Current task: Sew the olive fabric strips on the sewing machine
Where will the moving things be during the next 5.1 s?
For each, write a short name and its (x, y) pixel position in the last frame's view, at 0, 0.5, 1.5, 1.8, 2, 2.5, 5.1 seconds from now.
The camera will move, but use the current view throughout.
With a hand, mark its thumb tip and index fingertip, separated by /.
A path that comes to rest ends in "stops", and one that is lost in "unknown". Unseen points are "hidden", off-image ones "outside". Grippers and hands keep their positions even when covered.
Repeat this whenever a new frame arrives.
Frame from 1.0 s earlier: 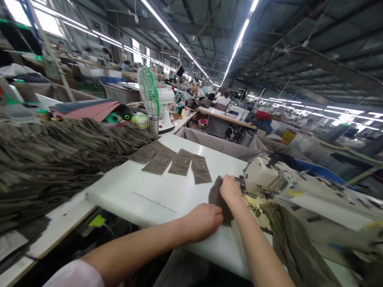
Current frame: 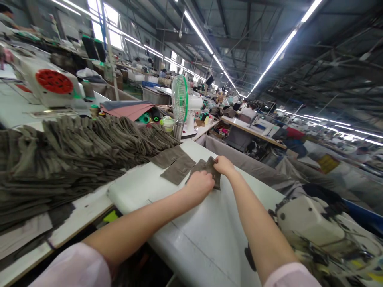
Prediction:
olive fabric strip: (211, 171) (199, 165) (172, 153) stops
left hand: (208, 188)/(208, 189) (193, 182)/(193, 180) (158, 163)/(162, 165) unknown
right hand: (211, 166)/(214, 163) (203, 159)/(206, 156) (180, 161)/(183, 156) (189, 208)/(192, 203) (258, 262)/(258, 260) outside unknown

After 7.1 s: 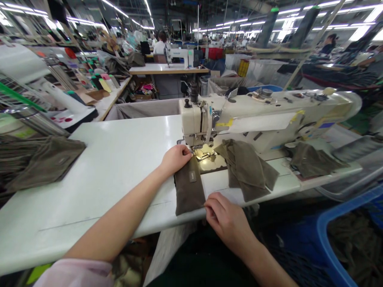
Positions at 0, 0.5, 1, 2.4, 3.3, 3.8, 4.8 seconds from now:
olive fabric strip: (189, 184) (189, 184) (189, 183) (186, 171) (183, 158) (182, 150) (180, 141)
olive fabric strip: (244, 163) (244, 163) (244, 163) (244, 163) (248, 160) (275, 161) (298, 162)
left hand: (190, 154)/(188, 158) (190, 154)/(187, 157) (190, 154)/(187, 156) (198, 204)/(202, 194) (196, 183)/(197, 175) (194, 173)/(196, 165) (194, 163)/(193, 156)
right hand: (209, 207)/(204, 210) (209, 206)/(204, 209) (210, 206)/(205, 210) (212, 201)/(203, 198) (261, 175)/(258, 172) (294, 177)/(295, 175) (329, 180)/(332, 177)

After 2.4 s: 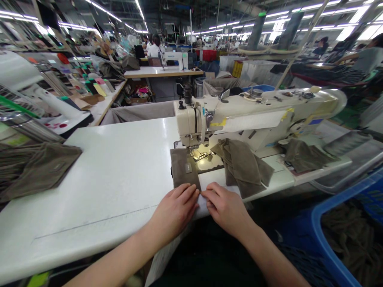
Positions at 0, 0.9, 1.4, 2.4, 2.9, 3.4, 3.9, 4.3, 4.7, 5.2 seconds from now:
olive fabric strip: (184, 171) (180, 159) (180, 151) (177, 143) (171, 143) (131, 151) stops
olive fabric strip: (242, 161) (244, 158) (269, 158) (290, 158) (259, 181) (222, 228) (205, 193) (187, 190) (188, 187) (187, 185)
left hand: (196, 203)/(201, 194) (194, 183)/(195, 175) (192, 174)/(193, 165) (191, 164)/(191, 157) (185, 165)/(184, 154) (208, 236)/(215, 206) (176, 176)/(176, 178) (186, 159)/(181, 162) (186, 157)/(186, 159) (186, 156)/(186, 158)
right hand: (210, 200)/(202, 198) (256, 172)/(253, 170) (287, 172)/(287, 170) (318, 173)/(321, 170) (282, 178)/(287, 173) (227, 217)/(225, 212) (235, 183)/(237, 188) (207, 208)/(204, 207) (208, 207)/(203, 208) (208, 204)/(203, 207)

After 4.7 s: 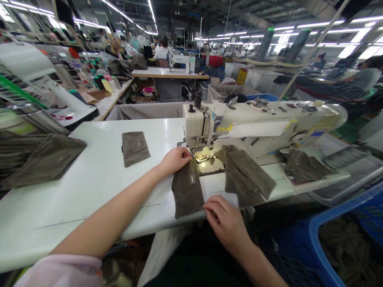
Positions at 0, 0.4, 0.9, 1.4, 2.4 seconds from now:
olive fabric strip: (188, 188) (188, 186) (188, 186) (187, 184) (186, 170)
left hand: (188, 159)/(188, 160) (189, 157)/(188, 159) (188, 157)/(188, 158) (187, 157)/(185, 154) (197, 203)/(201, 196)
right hand: (208, 209)/(203, 211) (208, 206)/(203, 209) (208, 207)/(203, 209) (208, 207)/(202, 208) (258, 170)/(253, 166)

